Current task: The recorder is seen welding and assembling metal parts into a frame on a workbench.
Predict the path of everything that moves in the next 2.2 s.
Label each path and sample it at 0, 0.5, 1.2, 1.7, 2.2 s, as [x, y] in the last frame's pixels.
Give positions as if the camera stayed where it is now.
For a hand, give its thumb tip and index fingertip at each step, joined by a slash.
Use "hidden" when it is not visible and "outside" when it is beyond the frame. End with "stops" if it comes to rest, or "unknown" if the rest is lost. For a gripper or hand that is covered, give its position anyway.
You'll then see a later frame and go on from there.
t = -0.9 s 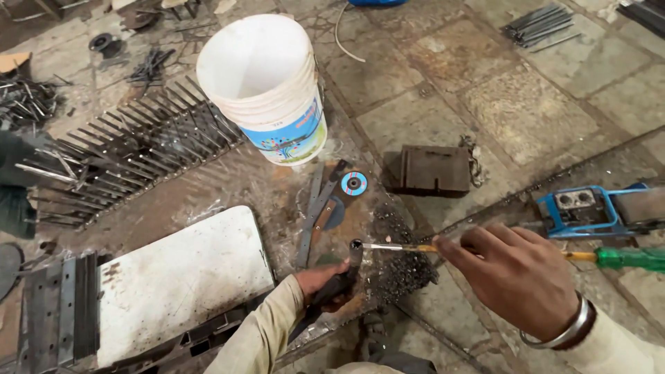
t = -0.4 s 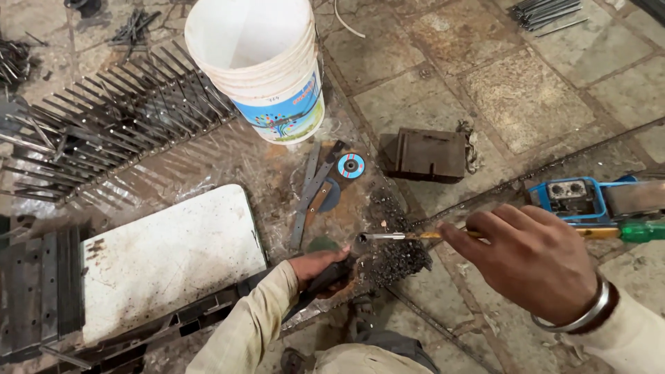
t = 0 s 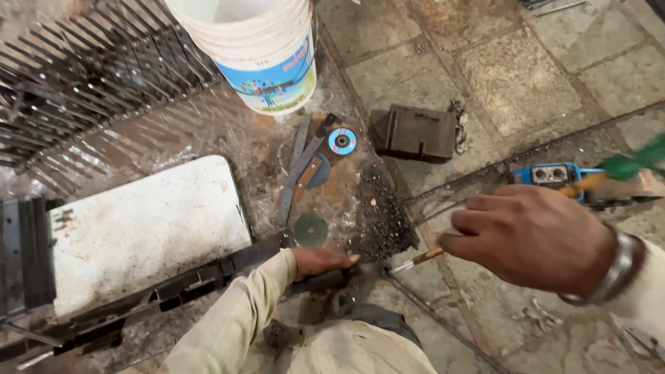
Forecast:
long green-handled screwdriver: [535, 206] [431, 247] [472, 259] [496, 266] [412, 253]
black angle grinder: [330, 278] [327, 251] [314, 242] [315, 244] [314, 253]
left hand: [355, 255]/[344, 280] [334, 223]/[344, 253] [309, 215]/[322, 229] [308, 220]/[314, 226] [310, 221]/[318, 233]
right hand: [475, 242]/[457, 235] [421, 213]/[411, 218] [426, 249]/[413, 222] [430, 240]/[413, 217] [403, 221]/[401, 210]

